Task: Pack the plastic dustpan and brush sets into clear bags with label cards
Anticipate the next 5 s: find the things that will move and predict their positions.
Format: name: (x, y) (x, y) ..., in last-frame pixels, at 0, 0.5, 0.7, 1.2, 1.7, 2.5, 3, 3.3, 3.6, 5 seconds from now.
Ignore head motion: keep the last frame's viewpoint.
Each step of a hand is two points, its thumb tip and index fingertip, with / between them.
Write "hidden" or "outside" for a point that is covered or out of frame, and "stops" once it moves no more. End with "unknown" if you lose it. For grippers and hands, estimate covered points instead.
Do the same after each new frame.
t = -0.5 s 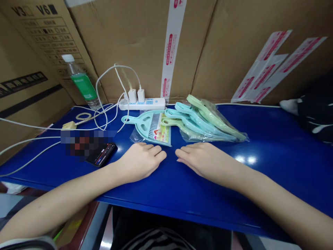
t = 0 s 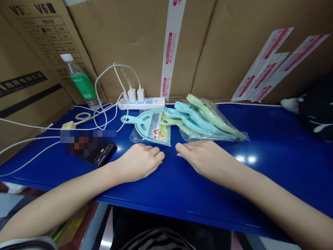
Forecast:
light blue dustpan: (146, 122) (146, 122) (146, 122) (146, 122) (146, 122) (148, 121) (151, 127) (153, 132) (155, 135) (164, 147)
light blue hand brush: (150, 125) (150, 125) (150, 125) (150, 125) (150, 125) (152, 123) (156, 130) (159, 135) (161, 139) (165, 148)
clear plastic bag: (151, 131) (151, 131) (151, 131) (151, 131) (151, 131) (156, 130) (160, 132) (163, 138) (164, 141) (187, 162)
yellow-green label card: (162, 130) (162, 130) (162, 130) (162, 130) (162, 130) (163, 128) (168, 132) (171, 137) (173, 141) (181, 157)
light green dustpan: (214, 117) (214, 117) (214, 117) (214, 117) (217, 117) (256, 116) (262, 117) stops
green brush with gray bristles: (213, 114) (213, 114) (213, 114) (213, 114) (216, 114) (255, 113) (262, 114) stops
clear plastic bag: (224, 121) (224, 121) (224, 121) (224, 121) (229, 122) (266, 122) (275, 122) stops
bagged blue dustpan and brush set: (201, 119) (201, 119) (201, 119) (201, 119) (200, 117) (233, 111) (242, 113) stops
bagged blue dustpan and brush set: (191, 124) (191, 124) (191, 124) (191, 124) (189, 120) (220, 112) (227, 115) stops
bagged green dustpan and brush set: (189, 131) (189, 131) (189, 131) (189, 131) (187, 130) (213, 119) (221, 121) stops
left hand: (161, 161)/(154, 162) (161, 160)/(154, 162) (161, 161)/(153, 163) (161, 160)/(153, 163) (161, 160)/(154, 163) (147, 141)/(148, 139) (161, 154)/(161, 152) (167, 164)/(166, 162) (169, 168)/(169, 168) (170, 185)/(172, 183)
right hand: (176, 152)/(181, 158) (178, 151)/(182, 156) (176, 156)/(180, 161) (176, 154)/(179, 158) (183, 134)/(178, 122) (208, 117)/(206, 112) (166, 158)/(166, 151) (173, 164)/(180, 168) (178, 165)/(194, 170) (186, 147)/(192, 150)

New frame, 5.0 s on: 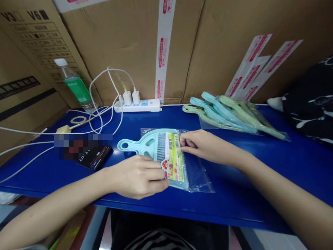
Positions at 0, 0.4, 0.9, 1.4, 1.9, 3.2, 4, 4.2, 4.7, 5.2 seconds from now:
light blue dustpan: (158, 148) (157, 148) (157, 148) (157, 149) (157, 150) (159, 151) (166, 143) (164, 154) (169, 137) (166, 136)
light blue hand brush: (158, 149) (158, 149) (158, 149) (157, 150) (156, 150) (158, 150) (164, 141) (162, 152) (167, 135) (165, 134)
clear plastic bag: (180, 161) (179, 161) (179, 162) (177, 161) (176, 161) (171, 157) (172, 153) (175, 162) (170, 145) (157, 143)
yellow-green label card: (174, 157) (174, 157) (176, 156) (195, 122) (156, 118) (143, 119) stops
left hand: (164, 184)/(167, 183) (164, 185)/(166, 184) (164, 184)/(167, 183) (164, 185)/(165, 184) (164, 184)/(163, 184) (143, 135)/(140, 137) (134, 124)/(130, 130) (142, 130)/(136, 122) (145, 136)/(134, 116) (134, 135)/(124, 105)
right hand: (180, 147)/(186, 149) (180, 146)/(185, 150) (171, 153)/(186, 149) (199, 119)/(203, 122) (158, 114)/(156, 116) (179, 135)/(182, 119) (184, 129)/(193, 105) (182, 137)/(187, 108) (188, 125)/(200, 100) (191, 125)/(202, 98)

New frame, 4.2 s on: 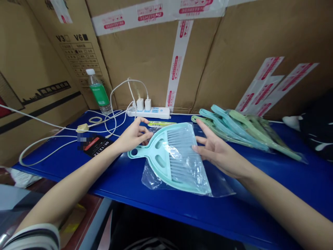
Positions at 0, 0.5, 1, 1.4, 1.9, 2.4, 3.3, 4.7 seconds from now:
light blue dustpan: (171, 158) (176, 143) (174, 142) (170, 151) (177, 147) (171, 150) (182, 142) (187, 118)
light blue hand brush: (169, 156) (176, 141) (175, 140) (171, 150) (177, 145) (171, 150) (193, 142) (221, 153)
clear plastic bag: (181, 165) (178, 150) (167, 147) (163, 157) (125, 143) (113, 137) (92, 125) (92, 125)
left hand: (153, 134)/(148, 126) (155, 139)/(146, 120) (147, 137)/(138, 110) (140, 126)/(139, 122) (110, 121)/(112, 115) unknown
right hand: (189, 143)/(196, 118) (196, 133)/(210, 112) (199, 133)/(212, 110) (193, 139)/(199, 116) (198, 135)/(201, 113) (189, 140)/(194, 121) (173, 166)/(180, 166) (189, 161)/(189, 152)

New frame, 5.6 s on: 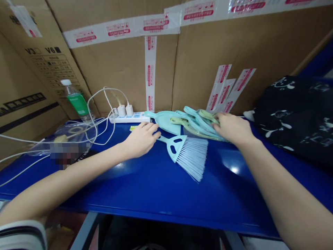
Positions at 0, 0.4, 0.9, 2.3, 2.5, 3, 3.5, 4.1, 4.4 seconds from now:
light green dustpan: (224, 125) (224, 120) (158, 149) (151, 146) (152, 147) (155, 153) (155, 153) (159, 178) (158, 180)
green brush with gray bristles: (224, 123) (224, 119) (155, 151) (149, 146) (150, 148) (153, 154) (153, 154) (155, 177) (154, 177)
clear plastic bag: (237, 128) (236, 122) (163, 149) (154, 154) (155, 155) (157, 160) (157, 159) (166, 185) (165, 187)
yellow-green label card: hidden hidden (172, 147) (162, 144) (166, 146) (168, 154) (169, 153) (183, 126) (143, 123)
left hand: (155, 139)/(157, 135) (140, 157)/(149, 152) (142, 159)/(147, 152) (136, 151)/(137, 150) (138, 152)/(140, 150) (138, 155)/(145, 149) (138, 155)/(142, 153) (141, 169)/(146, 168) (140, 171)/(147, 170)
right hand: (214, 121)/(214, 121) (214, 116)/(213, 118) (146, 171)/(147, 175) (175, 139)/(178, 143) (177, 138)/(183, 144) (172, 135)/(177, 143) (169, 141)/(164, 138) (175, 122)/(170, 105) (142, 122)/(133, 116)

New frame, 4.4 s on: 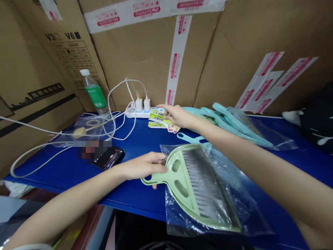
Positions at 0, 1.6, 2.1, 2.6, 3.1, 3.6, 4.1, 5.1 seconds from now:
light green dustpan: (194, 185) (197, 152) (190, 150) (190, 150) (192, 152) (201, 151) (180, 112) (191, 117)
green brush with gray bristles: (189, 182) (195, 152) (188, 150) (188, 151) (191, 153) (204, 153) (220, 150) (225, 156)
clear plastic bag: (208, 196) (172, 168) (140, 152) (113, 138) (90, 127) stops
left hand: (172, 173)/(177, 171) (151, 137)/(144, 146) unknown
right hand: (164, 117)/(153, 110) (216, 141)/(199, 133) (208, 143)/(197, 132) (209, 144)/(196, 133) (216, 138)/(207, 124) (191, 177)/(201, 180) (206, 155)/(213, 157) (238, 128)/(236, 129)

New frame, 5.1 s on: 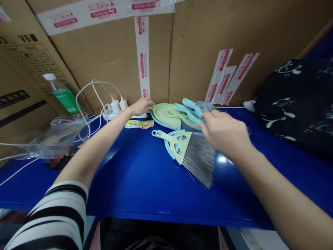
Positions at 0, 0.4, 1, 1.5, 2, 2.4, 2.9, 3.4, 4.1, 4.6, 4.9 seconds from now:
light green dustpan: (165, 115) (166, 116) (166, 116) (165, 115) (159, 117) stops
bagged blue dustpan and brush set: (208, 115) (209, 115) (210, 115) (208, 115) (207, 116) (184, 123) (156, 159) (154, 165) (154, 168) (151, 172) (149, 172)
yellow-green label card: hidden hidden hidden hidden hidden (202, 122) (166, 151) (163, 154) (174, 152) (161, 121) (137, 124)
left hand: (152, 108)/(155, 107) (153, 110)/(156, 108) (153, 108)/(156, 108) (149, 109)/(153, 105) (150, 127)/(152, 125) (139, 147)/(143, 132) (132, 151)/(135, 145) (131, 155)/(134, 150) (129, 158)/(134, 152) (124, 161)/(127, 161) (128, 158)/(123, 168)
right hand: (197, 122)/(197, 123) (202, 129)/(203, 119) (199, 125)/(201, 113) (199, 117)/(203, 117) (202, 119)/(199, 120) (181, 135)/(174, 142) (168, 143)/(172, 148) (164, 145)/(171, 151) (168, 150)/(162, 139) (162, 116)/(154, 109) (139, 122)/(135, 116)

